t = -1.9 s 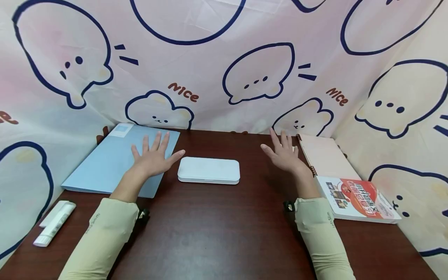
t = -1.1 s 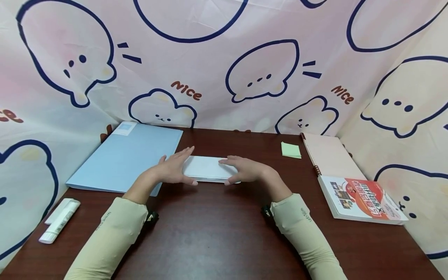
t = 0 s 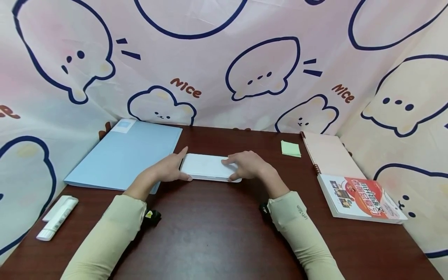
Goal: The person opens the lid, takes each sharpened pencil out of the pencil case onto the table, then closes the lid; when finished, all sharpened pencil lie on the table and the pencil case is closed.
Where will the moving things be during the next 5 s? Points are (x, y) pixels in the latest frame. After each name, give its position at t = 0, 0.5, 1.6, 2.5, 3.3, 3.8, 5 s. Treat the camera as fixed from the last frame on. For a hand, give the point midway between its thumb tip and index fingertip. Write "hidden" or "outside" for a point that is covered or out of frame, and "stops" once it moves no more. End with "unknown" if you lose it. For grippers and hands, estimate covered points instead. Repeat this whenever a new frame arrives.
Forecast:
white plastic pencil case: (211, 167) (214, 168) (216, 170) (218, 161) stops
right hand: (220, 171) (225, 170) (226, 169) (238, 136) (238, 147) (234, 153) (235, 160)

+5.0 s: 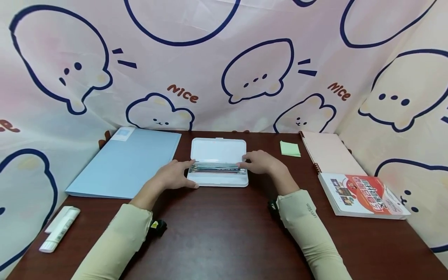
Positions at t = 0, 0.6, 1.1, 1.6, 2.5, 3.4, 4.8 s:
red pencil: hidden hidden hidden (217, 166) (266, 158) (270, 166) (270, 166)
right hand: (234, 163) (229, 171) (231, 173) (234, 166) (279, 160) (282, 167) (252, 151)

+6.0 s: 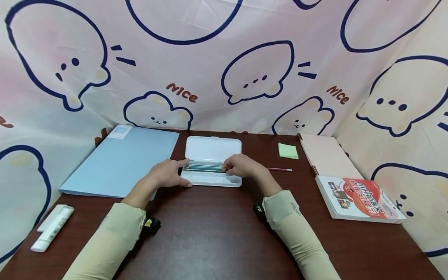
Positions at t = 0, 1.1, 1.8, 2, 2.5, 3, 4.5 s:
dark blue pencil: (210, 170) (236, 158) (266, 163) (269, 166) (268, 171) (266, 173) (263, 170)
right hand: (220, 174) (246, 160) (273, 164) (276, 166) (275, 168) (264, 169) (263, 170)

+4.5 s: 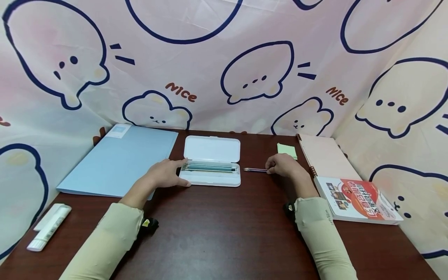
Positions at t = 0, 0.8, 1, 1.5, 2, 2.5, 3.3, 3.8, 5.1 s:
dark blue pencil: (262, 171) (269, 175) stops
green pencil: hidden hidden hidden (208, 172) (210, 170) (222, 163) (262, 163) (266, 165) (270, 168)
right hand: (262, 171) (234, 161) (221, 166) (218, 173) (220, 172) (233, 164) (268, 163) (273, 165) (277, 166)

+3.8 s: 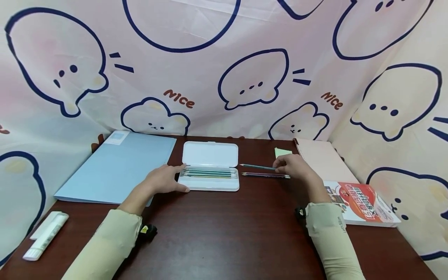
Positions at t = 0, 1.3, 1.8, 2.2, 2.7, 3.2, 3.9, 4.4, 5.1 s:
right hand: (271, 169) (274, 170) (272, 170) (266, 171) (259, 170) (258, 171) (222, 165) (214, 176) (216, 175)

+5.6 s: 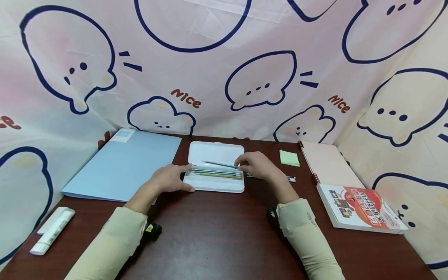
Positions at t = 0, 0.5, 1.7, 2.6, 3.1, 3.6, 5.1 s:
green pencil: (223, 165) (255, 168) (271, 180) (277, 181) stops
right hand: (233, 168) (261, 170) (277, 180) (269, 172) (237, 169) (220, 178) (222, 175)

